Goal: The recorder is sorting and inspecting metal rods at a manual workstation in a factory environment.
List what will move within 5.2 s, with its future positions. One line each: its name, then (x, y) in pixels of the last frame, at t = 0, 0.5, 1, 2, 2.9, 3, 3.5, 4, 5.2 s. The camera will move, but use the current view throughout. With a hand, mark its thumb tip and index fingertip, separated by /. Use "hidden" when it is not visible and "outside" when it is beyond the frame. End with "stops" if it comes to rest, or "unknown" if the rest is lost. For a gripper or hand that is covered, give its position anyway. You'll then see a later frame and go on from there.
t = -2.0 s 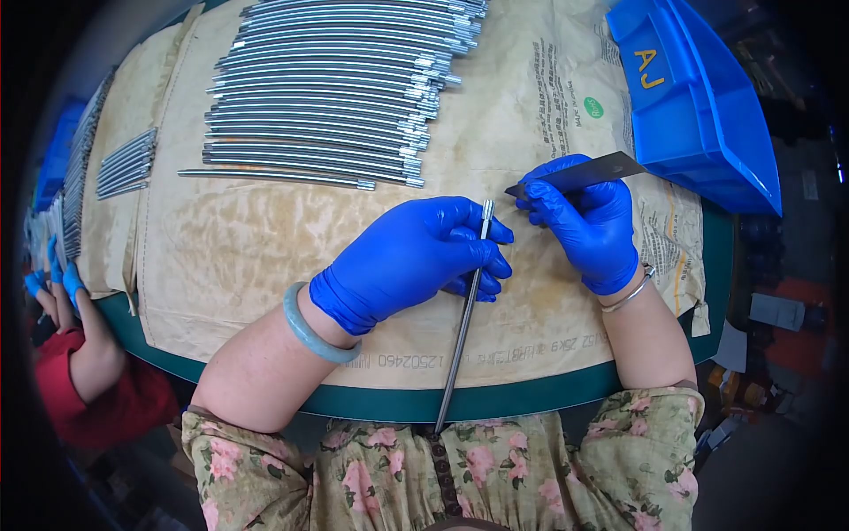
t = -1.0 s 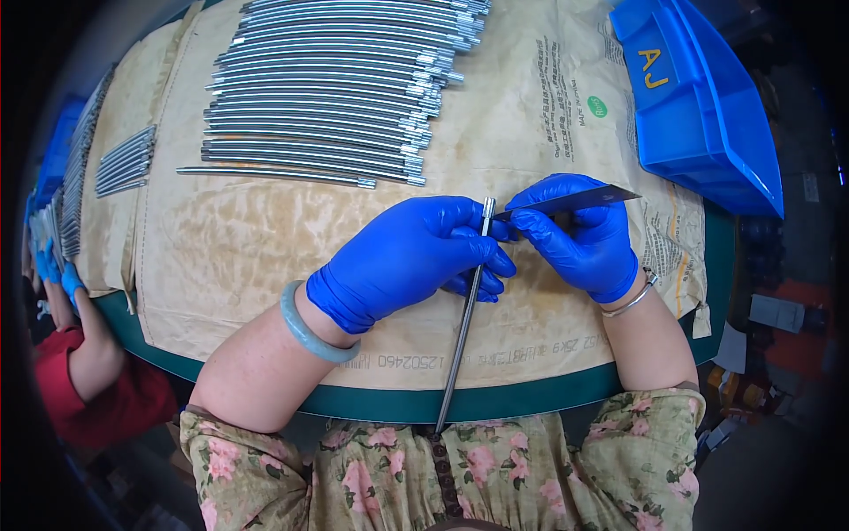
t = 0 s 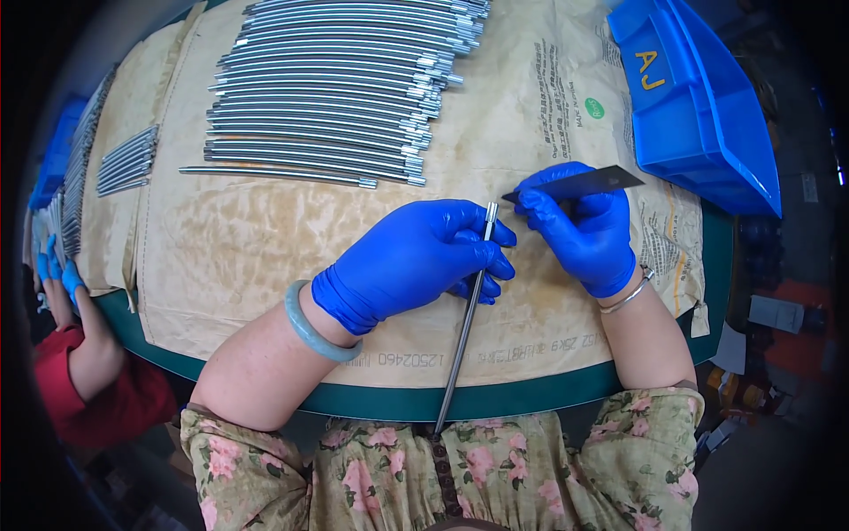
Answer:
dark flat scraper blade: (573, 186) (564, 197) (579, 183) (598, 167) (562, 191) (561, 188) (559, 190) (571, 177) (572, 188)
left hand: (496, 250)/(510, 242) (493, 245)/(503, 236) (499, 241)/(506, 234) (519, 244)/(519, 232) (493, 237)/(506, 224) (491, 238)/(505, 226) (490, 238)/(501, 226) (497, 241)/(507, 231) (499, 231)/(508, 225)
right hand: (526, 203)/(523, 188) (520, 219)/(517, 206) (533, 202)/(533, 192) (565, 186)/(560, 189) (520, 213)/(515, 201) (520, 210)/(516, 196) (518, 213)/(514, 198) (530, 197)/(525, 184) (539, 216)/(533, 209)

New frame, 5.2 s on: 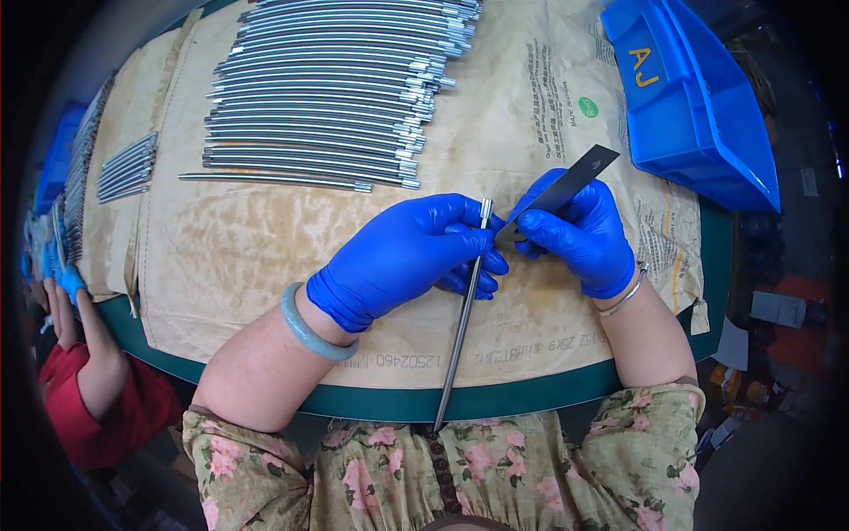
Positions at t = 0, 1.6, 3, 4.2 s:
dark flat scraper blade: (558, 194) (562, 169) (550, 262) (544, 263)
left hand: (488, 237)/(499, 230) (489, 243)/(499, 233) (483, 256)/(487, 244) (479, 256)/(484, 245)
right hand: (526, 221)/(521, 214) (519, 193)/(515, 182) (514, 257)/(507, 249) (511, 247)/(509, 237)

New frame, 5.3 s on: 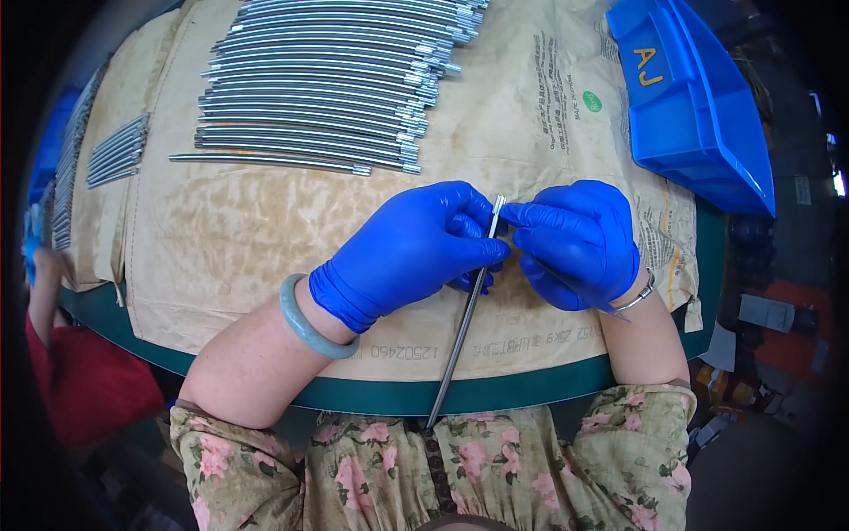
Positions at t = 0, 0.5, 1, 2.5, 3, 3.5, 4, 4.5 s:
single steel rod: (468, 311) (466, 309) (462, 314) (453, 320) (460, 317) stops
dark flat scraper blade: (568, 280) (583, 252) (570, 265) (589, 183) (590, 193) (578, 190) (576, 204) (574, 208)
left hand: (501, 248)/(497, 230) (498, 251)/(496, 228) (499, 255)/(486, 231) (503, 272)/(473, 237) (509, 268)/(479, 233) (507, 264)/(478, 230) (510, 264)/(480, 230) (503, 262)/(478, 227)
right hand: (525, 251)/(522, 238) (532, 227)/(532, 219) (528, 241)/(527, 231) (538, 190)/(526, 190) (541, 205)/(525, 197) (523, 204)/(518, 189) (522, 214)/(518, 201) (521, 212)/(517, 198)

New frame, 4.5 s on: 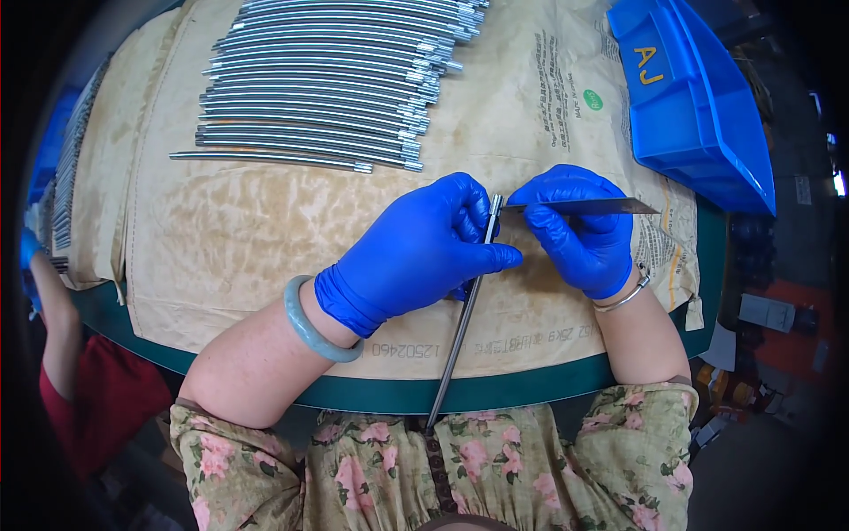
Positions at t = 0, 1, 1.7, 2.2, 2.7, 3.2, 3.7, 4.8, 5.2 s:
single steel rod: (467, 312) (471, 320) (467, 319) (468, 318) (465, 316) (466, 316) (462, 315) (467, 301) outside
dark flat scraper blade: (580, 207) (597, 195) (575, 213) (575, 195) (579, 188) (567, 209) (573, 194) (576, 144) (731, 216)
left hand: (509, 262)/(483, 226) (508, 243)/(508, 238) (504, 247)/(498, 240) (504, 251)/(497, 238) (500, 252)/(490, 236) (503, 259)/(487, 239) (502, 264)/(480, 239) (508, 250)/(485, 223) (586, 467)/(585, 409)
right hand: (527, 211)/(524, 197) (546, 206)/(543, 194) (528, 217)/(521, 210) (535, 204)/(527, 193) (526, 205)/(522, 195) (530, 201)/(520, 200) (528, 208)/(522, 207) (537, 166)/(535, 157) (695, 279)/(687, 267)

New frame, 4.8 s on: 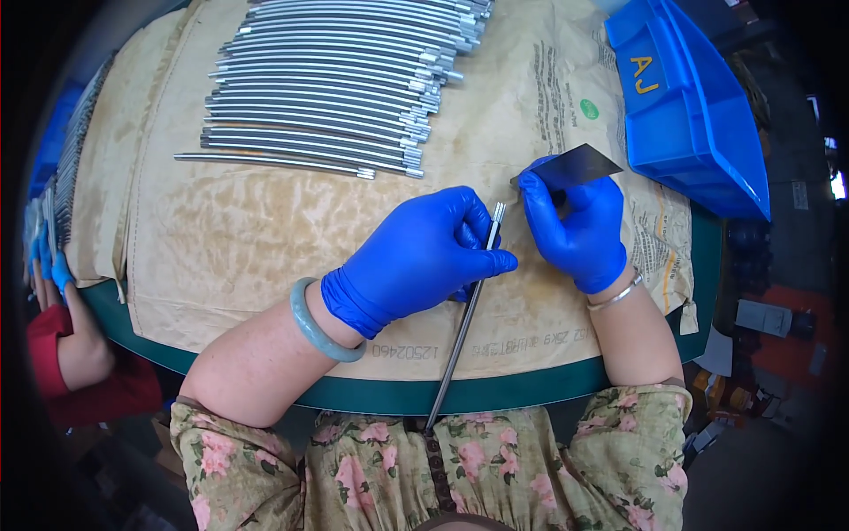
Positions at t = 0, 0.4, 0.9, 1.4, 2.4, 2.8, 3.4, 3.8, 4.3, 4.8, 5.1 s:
single steel rod: (467, 316) outside outside outside (429, 419) (481, 417) (499, 392) (504, 350) (501, 359) (501, 346) (503, 361)
dark flat scraper blade: (568, 170) (702, 234) hidden hidden hidden hidden hidden hidden hidden hidden hidden
left hand: (505, 269)/(484, 244) (573, 449)/(572, 403) unknown
right hand: (532, 191)/(530, 183) (667, 291)/(663, 281) unknown

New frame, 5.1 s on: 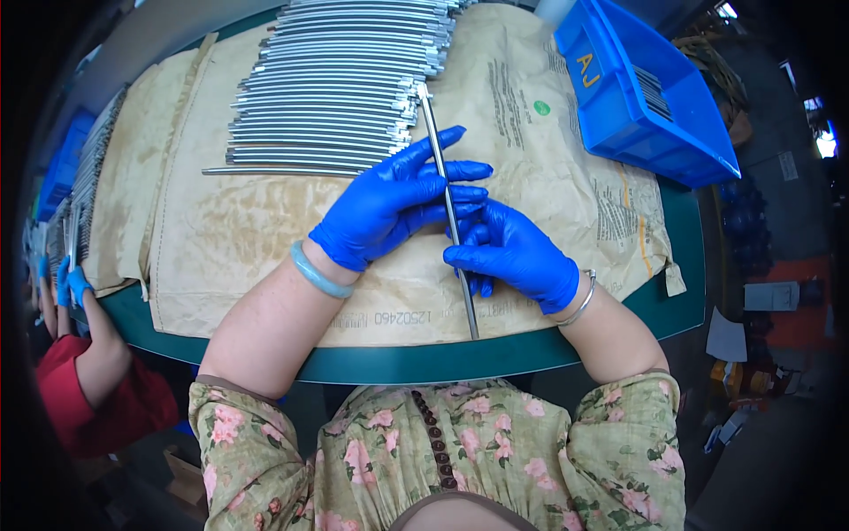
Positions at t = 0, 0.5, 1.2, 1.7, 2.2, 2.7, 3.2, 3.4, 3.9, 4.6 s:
single steel rod: (451, 211) (449, 205) (665, 81) (702, 75) hidden hidden hidden hidden hidden hidden
bunch of steel rods: (316, 154) (316, 154) (316, 154) (316, 154) (316, 154) (319, 162) (308, 163) stops
left hand: (445, 176)/(460, 139) (443, 170)/(464, 128) (516, 99)/(551, 121) (576, 77)/(591, 106) (425, 145)/(463, 147) (145, 242)/(144, 173) (154, 240)/(161, 166) (147, 253)/(153, 180) (158, 253)/(163, 174) (160, 240)/(172, 162)
right hand: (451, 254)/(450, 236) (451, 256)/(437, 246) (694, 164)/(663, 122) (730, 85)/(722, 79) (654, 8)/outside (267, 278)/(264, 176) (259, 259)/(281, 184) (244, 274)/(264, 195) (260, 275)/(286, 192) (271, 248)/(296, 169)

